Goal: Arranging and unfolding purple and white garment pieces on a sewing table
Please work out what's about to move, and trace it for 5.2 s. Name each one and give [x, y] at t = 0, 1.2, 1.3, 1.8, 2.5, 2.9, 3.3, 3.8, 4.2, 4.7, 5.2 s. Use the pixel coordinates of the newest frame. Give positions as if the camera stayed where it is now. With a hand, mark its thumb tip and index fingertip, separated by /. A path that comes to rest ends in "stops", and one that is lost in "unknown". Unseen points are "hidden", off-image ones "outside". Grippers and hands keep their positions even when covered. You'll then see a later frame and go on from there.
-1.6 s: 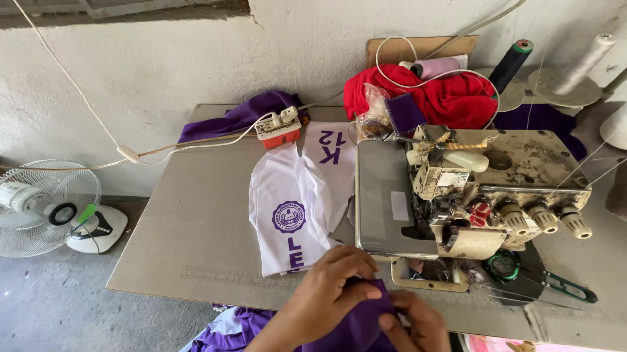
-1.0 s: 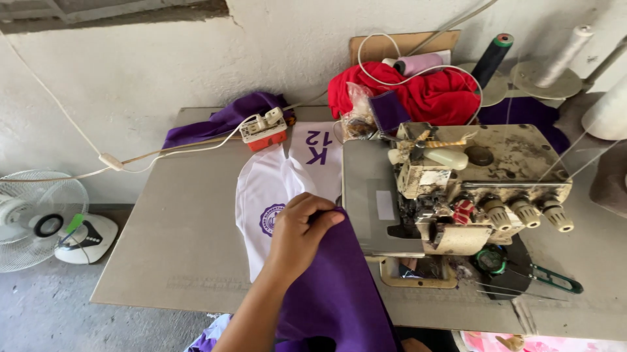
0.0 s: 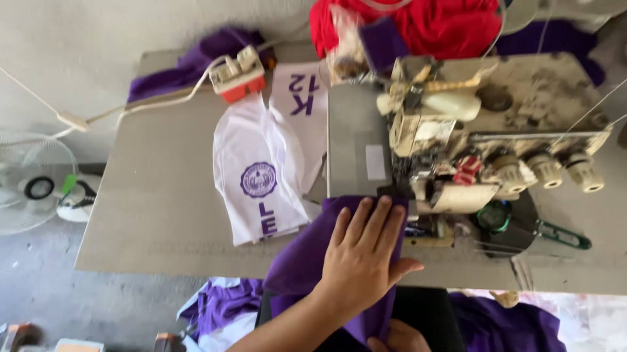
purple garment panel: [333, 264] [357, 264] [359, 262] [364, 262] [363, 235] [364, 225] [365, 219] [358, 211] [359, 209] stops
left hand: [425, 264]/[400, 212] [391, 237]/[383, 200] [387, 232]/[384, 196] [382, 209]/[380, 173] [377, 158]/[372, 124] [371, 130]/[364, 97] [365, 125]/[353, 96] [394, 299]/[386, 290] [403, 307]/[395, 297] [408, 312]/[412, 312] [408, 308]/[418, 311]
right hand: [371, 342]/[376, 344] [379, 336]/[382, 330] [380, 334]/outside [386, 314]/[384, 327] [394, 259]/[406, 282] [402, 240]/[401, 256] [408, 249]/[419, 271] [407, 286]/[404, 308] [411, 298]/[415, 270] [408, 307]/[403, 284] [414, 291]/[407, 282]

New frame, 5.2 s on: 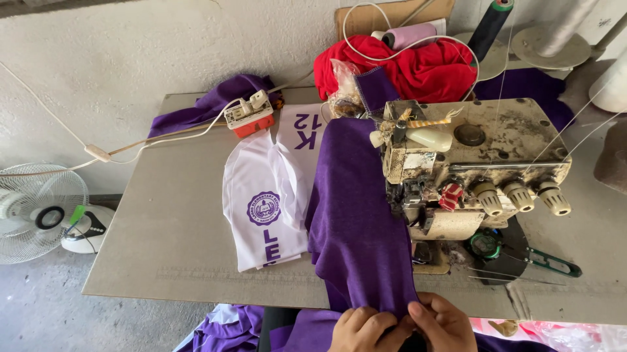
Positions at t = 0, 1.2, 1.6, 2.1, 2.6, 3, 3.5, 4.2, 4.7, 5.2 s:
purple garment panel: [361, 225] [354, 215] [346, 198] [346, 195] [341, 190] [327, 215] [359, 278] [493, 311] [338, 319] [365, 311]
left hand: [405, 320]/[414, 322] [374, 291]/[398, 278] [369, 249]/[383, 237] [368, 231]/[380, 207] [377, 230]/[372, 196] [369, 241]/[351, 209] [427, 348]/[421, 310] [325, 330]/[339, 341] [344, 304]/[331, 310] [337, 294]/[336, 309]
right hand: [412, 308]/[405, 300] [402, 263]/[413, 238] [397, 251]/[400, 230] [393, 256]/[399, 227] [394, 260]/[402, 226] [392, 258]/[402, 224] [420, 255]/[419, 260] [597, 283]/[593, 273] [339, 340]/[344, 331] [387, 322]/[390, 302]

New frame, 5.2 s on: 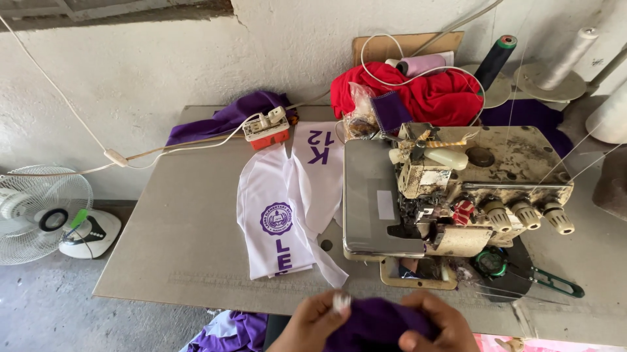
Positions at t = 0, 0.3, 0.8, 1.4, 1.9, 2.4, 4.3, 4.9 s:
purple garment panel: [377, 325] [376, 325] [326, 310] [376, 311] [363, 277] [363, 272] [335, 268] [335, 268]
white sleeve piece with purple seal: [275, 213] [275, 213] [275, 213] [275, 213] [275, 213] [275, 213] [184, 188] [338, 337]
left hand: [350, 307]/[349, 321] [340, 303]/[348, 300] [352, 326]/[375, 282] [360, 265]/[372, 254] [382, 219]/[377, 214] [382, 220]/[379, 189] [175, 188]/[163, 178] [331, 319]/[330, 328]
right hand: [399, 337]/[400, 318] [413, 314]/[416, 329] [408, 334]/[403, 324] [402, 329]/[398, 296] [359, 311]/[379, 303] [404, 328]/[388, 308] unknown

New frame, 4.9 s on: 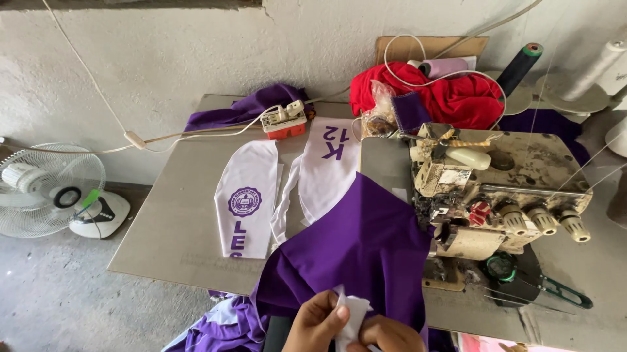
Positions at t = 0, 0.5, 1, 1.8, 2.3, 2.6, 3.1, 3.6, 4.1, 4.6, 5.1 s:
purple garment panel: [351, 256] [351, 256] [351, 256] [351, 256] [351, 256] [351, 256] [351, 256] [351, 256] [351, 256] [351, 256] [352, 241]
white sleeve piece with purple seal: [351, 321] [368, 329] [378, 315] [376, 279] [374, 280] [374, 280] [382, 281] [383, 283] [384, 281] [382, 269] [372, 263]
left hand: [341, 306]/[339, 315] [363, 311]/[362, 306] [382, 275]/[389, 269] [412, 235]/[406, 230] [406, 230]/[398, 228] [404, 229]/[399, 229] [407, 229]/[404, 223] [407, 221]/[406, 217] [410, 217]/[406, 211] [397, 200]/[394, 193] [279, 259]/[294, 259]
right hand: [353, 336]/[361, 348] [378, 344]/[384, 302] [397, 315]/[395, 311] [400, 270]/[400, 278] [398, 271]/[404, 283] [400, 270]/[415, 288] [412, 271]/[422, 238] [424, 263]/[445, 253] [427, 258]/[447, 258] [431, 238]/[447, 241] [419, 313]/[415, 290]

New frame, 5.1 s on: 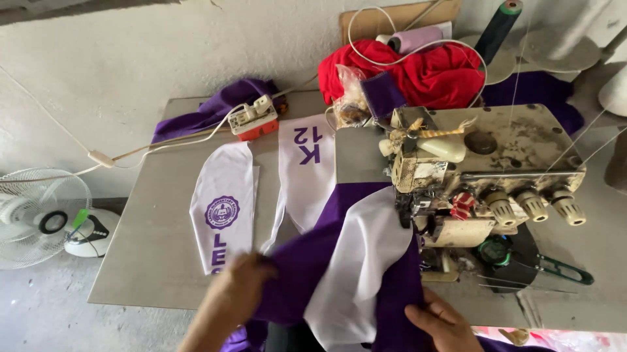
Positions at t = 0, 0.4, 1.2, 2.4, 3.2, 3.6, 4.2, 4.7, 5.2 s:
purple garment panel: [318, 259] [294, 250] [292, 252] [296, 257] [297, 258] [296, 258] [296, 257] [293, 250] [290, 226]
white sleeve piece with purple seal: [358, 264] [346, 265] [356, 268] [381, 247] [381, 248] [379, 246] [379, 236] [383, 260] [383, 260]
left hand: [257, 275]/[272, 273] [376, 327]/[344, 299] [354, 327]/[357, 309] [399, 312]/[404, 305] [391, 313]/[405, 298] [389, 309]/[400, 300] [401, 292]/[408, 273] [314, 329]/[313, 287] [225, 231]/[203, 214]
right hand: [408, 312]/[405, 287] [396, 316]/[393, 290] [399, 292]/[391, 284] [403, 285]/[395, 269] [400, 288]/[390, 274] [397, 286]/[391, 266] [397, 281]/[392, 258] [399, 284]/[398, 265] [400, 317]/[411, 276]

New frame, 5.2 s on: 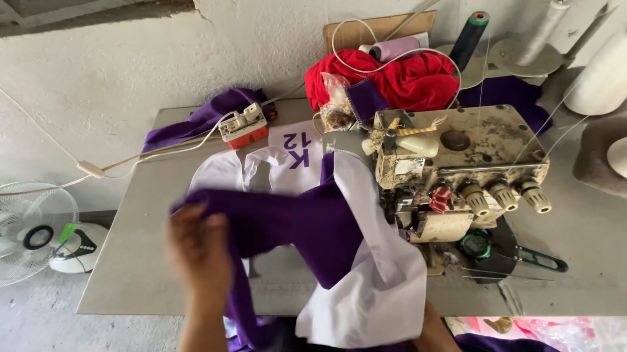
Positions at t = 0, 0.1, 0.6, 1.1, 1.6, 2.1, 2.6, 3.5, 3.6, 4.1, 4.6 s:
purple garment panel: [284, 225] [268, 224] [279, 241] [280, 244] [277, 240] [276, 241] [273, 242] [274, 239] [273, 239] [276, 227] [268, 204]
white sleeve piece with purple seal: [374, 259] [374, 259] [373, 247] [364, 243] [358, 254] [360, 260] [361, 234] [357, 211] [357, 209] [355, 229] [355, 229]
left hand: [222, 231]/[200, 216] [291, 242]/[252, 211] [322, 303]/[321, 296] [311, 306]/[326, 283] [372, 320]/[373, 315] [384, 351]/[377, 341] [379, 307]/[381, 304] [380, 268]/[381, 269] [380, 264]/[380, 264] [279, 273]/[262, 256] [323, 282]/[320, 273]
right hand: [394, 312]/[403, 272] [391, 313]/[396, 281] [393, 297]/[408, 273] [391, 315]/[379, 297] [380, 326]/[369, 309] [374, 331]/[367, 317] [387, 312]/[377, 291] [389, 283]/[383, 274] [388, 279]/[384, 273] [399, 294]/[394, 281] [384, 298]/[376, 286]

